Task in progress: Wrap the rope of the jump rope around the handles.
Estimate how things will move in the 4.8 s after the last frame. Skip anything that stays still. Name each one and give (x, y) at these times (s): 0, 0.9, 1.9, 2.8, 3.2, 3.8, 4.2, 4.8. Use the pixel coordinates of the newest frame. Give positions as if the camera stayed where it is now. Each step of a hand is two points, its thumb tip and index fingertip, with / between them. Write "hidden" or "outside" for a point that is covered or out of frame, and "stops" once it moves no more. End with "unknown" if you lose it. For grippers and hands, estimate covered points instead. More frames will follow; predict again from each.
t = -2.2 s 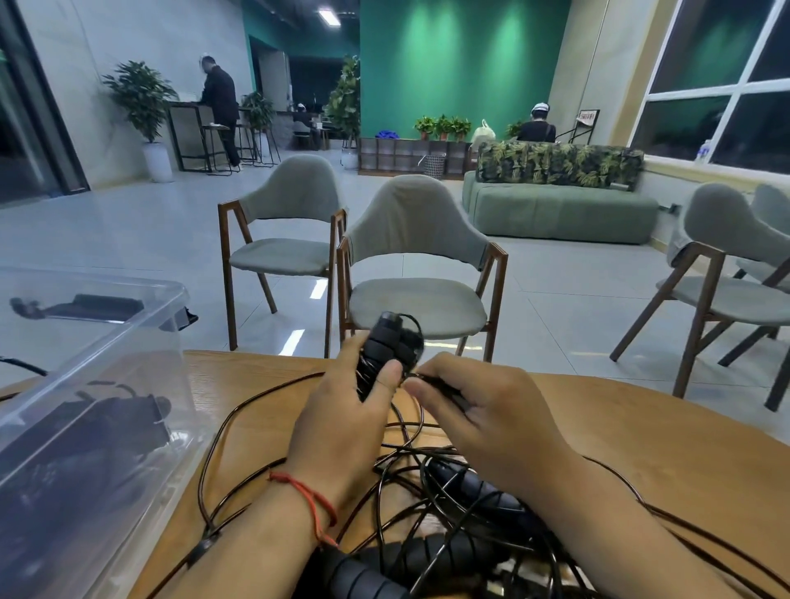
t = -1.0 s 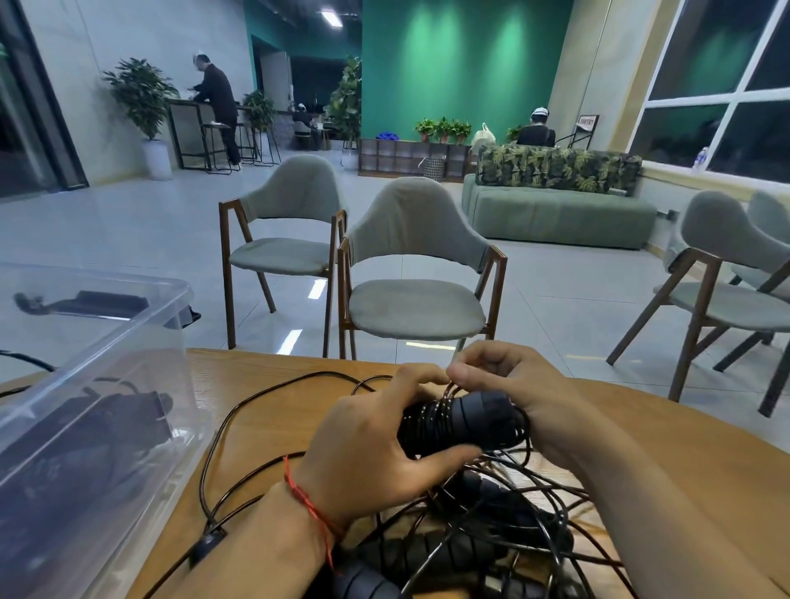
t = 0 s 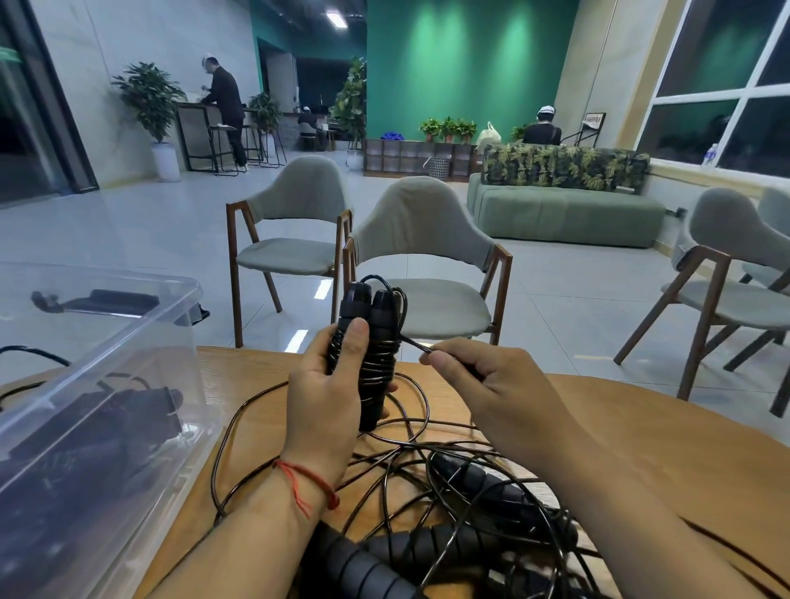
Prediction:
black jump rope with foam handles: (370, 352) (392, 338) (453, 404) (382, 361) (368, 355) (380, 358) (375, 358) (406, 377)
left hand: (359, 327)/(368, 329) (411, 358)/(375, 312) (457, 411)/(456, 367) (368, 333)/(379, 322) (354, 326)/(356, 318) (366, 329)/(363, 328) (375, 331)/(347, 334) (411, 363)/(417, 344)
right hand: (438, 358)/(422, 361) (396, 367)/(394, 409) (477, 330)/(450, 366) (436, 358)/(428, 385) (427, 351)/(412, 360) (458, 321)/(446, 357) (398, 374)/(382, 361) (439, 363)/(426, 364)

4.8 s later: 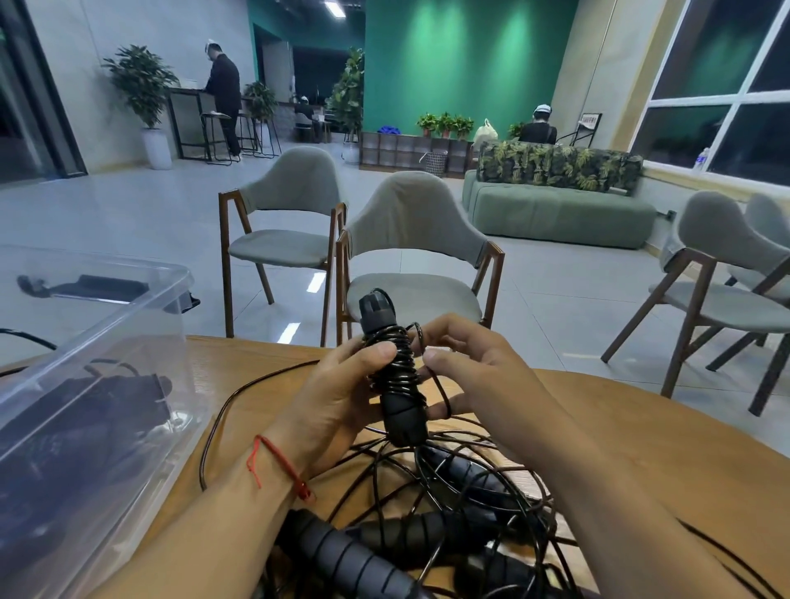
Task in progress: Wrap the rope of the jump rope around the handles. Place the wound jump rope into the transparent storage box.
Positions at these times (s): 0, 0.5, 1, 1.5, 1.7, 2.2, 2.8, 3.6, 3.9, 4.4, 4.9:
black jump rope with foam handles: (394, 368) (380, 371) (378, 356) (396, 349) (388, 342) (356, 289) outside outside outside (19, 385) outside
left hand: (398, 354)/(405, 336) (415, 368)/(382, 333) (427, 370)/(373, 331) (406, 349)/(396, 329) (405, 336)/(386, 321) (398, 288)/(379, 283) outside/(57, 211) outside outside outside outside
right hand: (426, 355)/(413, 356) (402, 391)/(405, 353) (391, 397)/(409, 354) (403, 358)/(411, 318) (395, 370)/(403, 311) (352, 346)/(373, 269) outside/(17, 22) outside/(10, 295) (11, 393)/(62, 341) (1, 388)/(77, 338) outside/(30, 313)

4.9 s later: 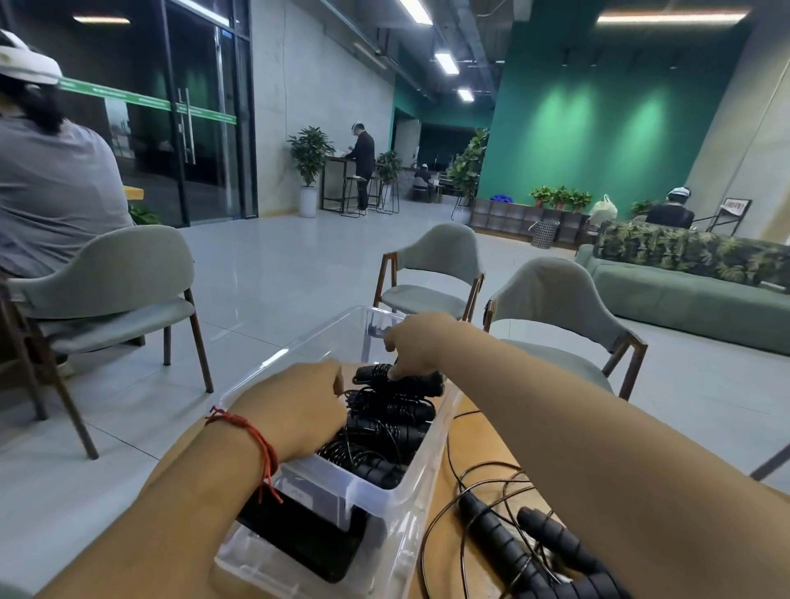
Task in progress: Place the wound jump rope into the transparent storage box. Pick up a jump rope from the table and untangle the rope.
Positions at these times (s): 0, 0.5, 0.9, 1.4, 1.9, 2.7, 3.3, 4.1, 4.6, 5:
left hand: (325, 402)/(342, 394) (459, 376)/(462, 366) (636, 475)/(638, 463) outside outside outside/(777, 365) outside outside outside outside
right hand: (388, 372)/(393, 348) (475, 352)/(490, 334) (688, 449)/(692, 445) outside outside outside outside outside outside outside

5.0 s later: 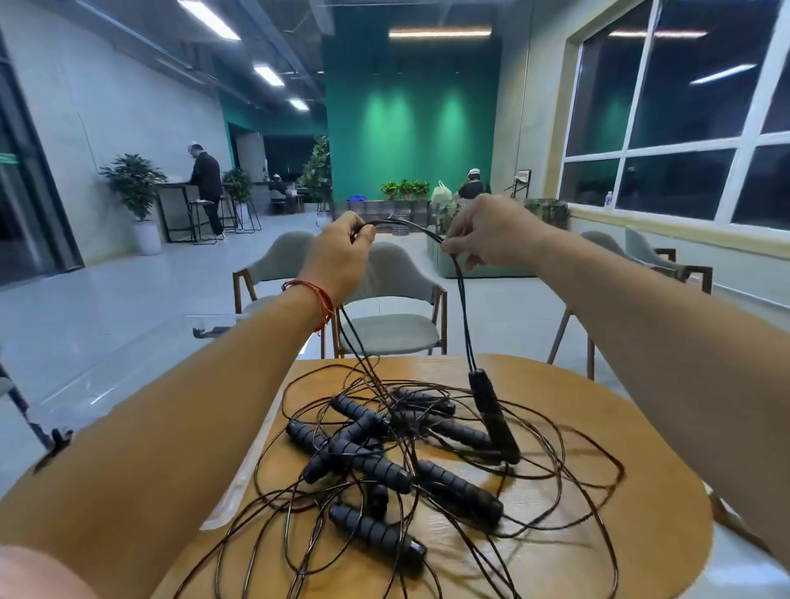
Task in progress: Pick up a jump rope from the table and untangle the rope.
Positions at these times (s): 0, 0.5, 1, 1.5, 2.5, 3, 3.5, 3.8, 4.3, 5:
black jump rope with foam handles: (475, 364) (467, 362) (441, 359) (422, 367) (441, 343) (435, 312) (466, 321) (446, 338) (448, 297) (456, 281)
left hand: (368, 223)/(367, 239) (376, 242)/(381, 256) (389, 220)/(424, 252) (390, 195)/(396, 225) (396, 199)/(405, 208) (434, 331)/(426, 345) (379, 215)/(387, 237) (382, 167)/(391, 189) (427, 300)/(430, 312) (427, 301)/(430, 318)
right hand: (447, 247)/(453, 253) (451, 235)/(465, 244) (435, 219)/(436, 234) (401, 304)/(401, 285) (384, 268)/(391, 291) (402, 180)/(404, 200) (407, 259)/(410, 262) (382, 269)/(384, 292) (419, 164)/(416, 186) (441, 166)/(439, 191)

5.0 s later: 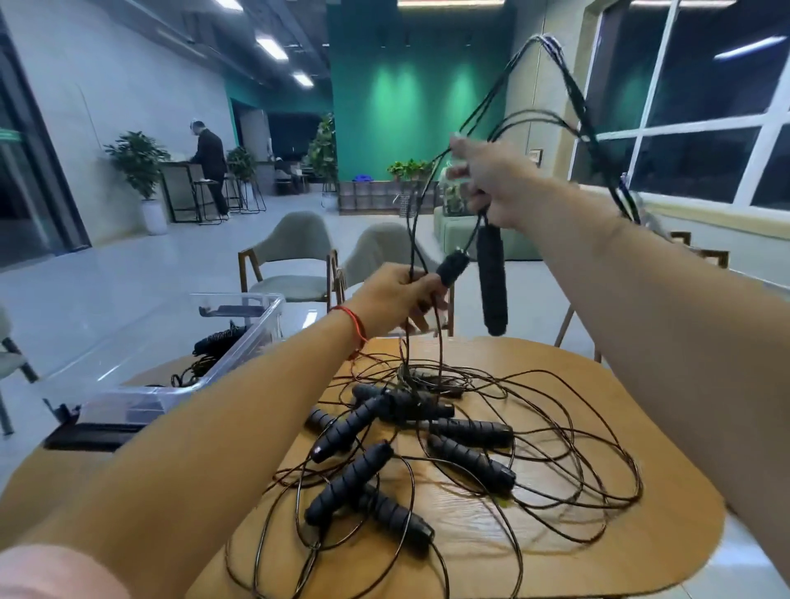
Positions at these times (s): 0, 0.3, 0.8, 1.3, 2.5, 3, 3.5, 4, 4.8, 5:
black jump rope with foam handles: (469, 259) (472, 317) (440, 345) (442, 343) (443, 343) (447, 307) (475, 324) (456, 360) (419, 324) (419, 324)
left hand: (438, 279)/(441, 298) (393, 185)/(407, 202) (414, 206)/(417, 212) (368, 329)/(382, 345) (397, 354)/(392, 368) (377, 319)/(391, 342) (390, 319)/(391, 336) (361, 226)/(359, 256) (365, 125)/(371, 156) (360, 133)/(369, 167)
right hand: (455, 136)/(452, 163) (426, 192)/(408, 241) (375, 272)/(381, 282) (388, 261)/(384, 275) (397, 261)/(393, 277) (397, 200)/(396, 220) (407, 236)/(448, 262) (408, 290)/(450, 316) (356, 226)/(397, 192) (365, 218)/(407, 164)

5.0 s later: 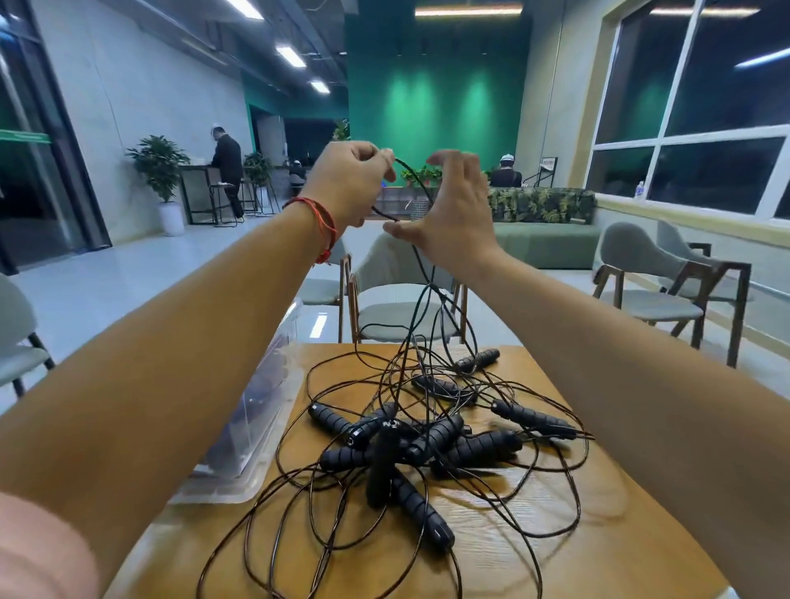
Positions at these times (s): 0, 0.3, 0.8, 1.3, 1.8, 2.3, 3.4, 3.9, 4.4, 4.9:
black jump rope with foam handles: (438, 331) (433, 321) (437, 319) (435, 320) (415, 327) (426, 325) (431, 319) (428, 322) (429, 323) (439, 319)
left hand: (386, 143)/(393, 175) (386, 136)/(388, 159) (432, 268)/(445, 307) (385, 163)/(396, 206) (396, 170)/(407, 205) (419, 274)/(444, 291) (410, 215)/(416, 246) (333, 171)/(350, 192) (362, 173)/(374, 205) (447, 305)/(457, 327)
right hand: (387, 225)/(430, 172) (389, 232)/(397, 272) (458, 128)/(443, 155) (404, 260)/(393, 269) (360, 291)/(355, 321) (421, 181)/(422, 209) (425, 245)/(398, 282) (436, 331)/(444, 354) (392, 254)/(385, 294) (421, 151)/(412, 176)

